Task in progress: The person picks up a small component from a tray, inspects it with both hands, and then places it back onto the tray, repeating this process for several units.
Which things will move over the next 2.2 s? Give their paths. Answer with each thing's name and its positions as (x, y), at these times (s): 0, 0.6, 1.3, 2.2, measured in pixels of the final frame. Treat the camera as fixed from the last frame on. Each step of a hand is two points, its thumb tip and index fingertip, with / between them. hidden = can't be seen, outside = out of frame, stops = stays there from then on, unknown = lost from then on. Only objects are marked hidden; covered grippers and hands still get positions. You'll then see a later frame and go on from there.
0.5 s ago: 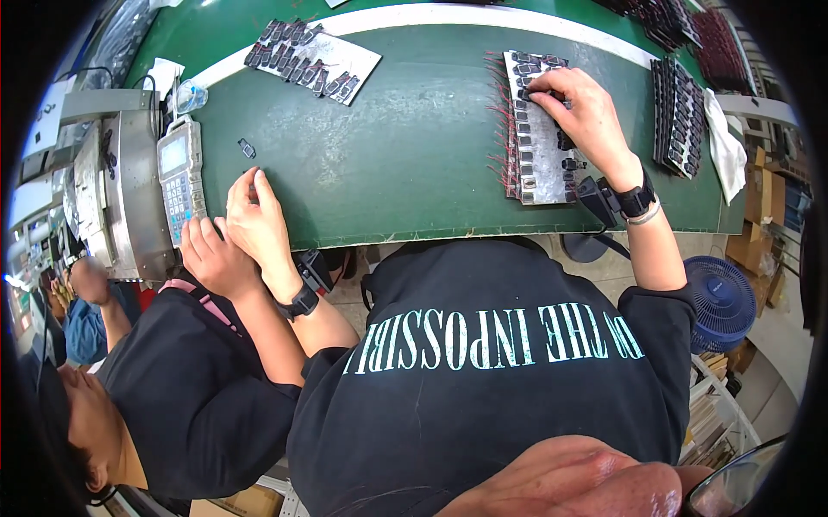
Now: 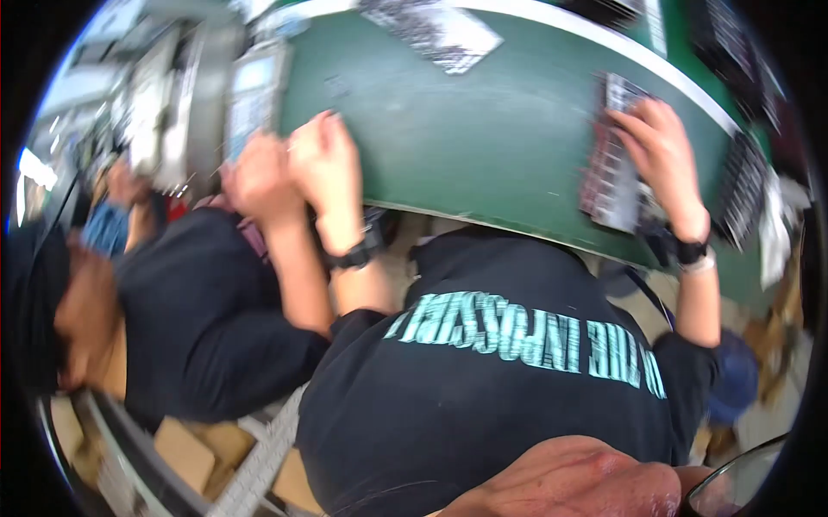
small black rectangular component: (329, 116) (351, 118) (379, 120) (400, 121)
left hand: (336, 117)/(328, 113) (347, 124)/(333, 119) (370, 130)/(365, 124) (398, 128)/(390, 119)
right hand: (631, 135)/(624, 116) (629, 134)/(622, 120) (629, 137)/(619, 119) (629, 162)/(622, 146)

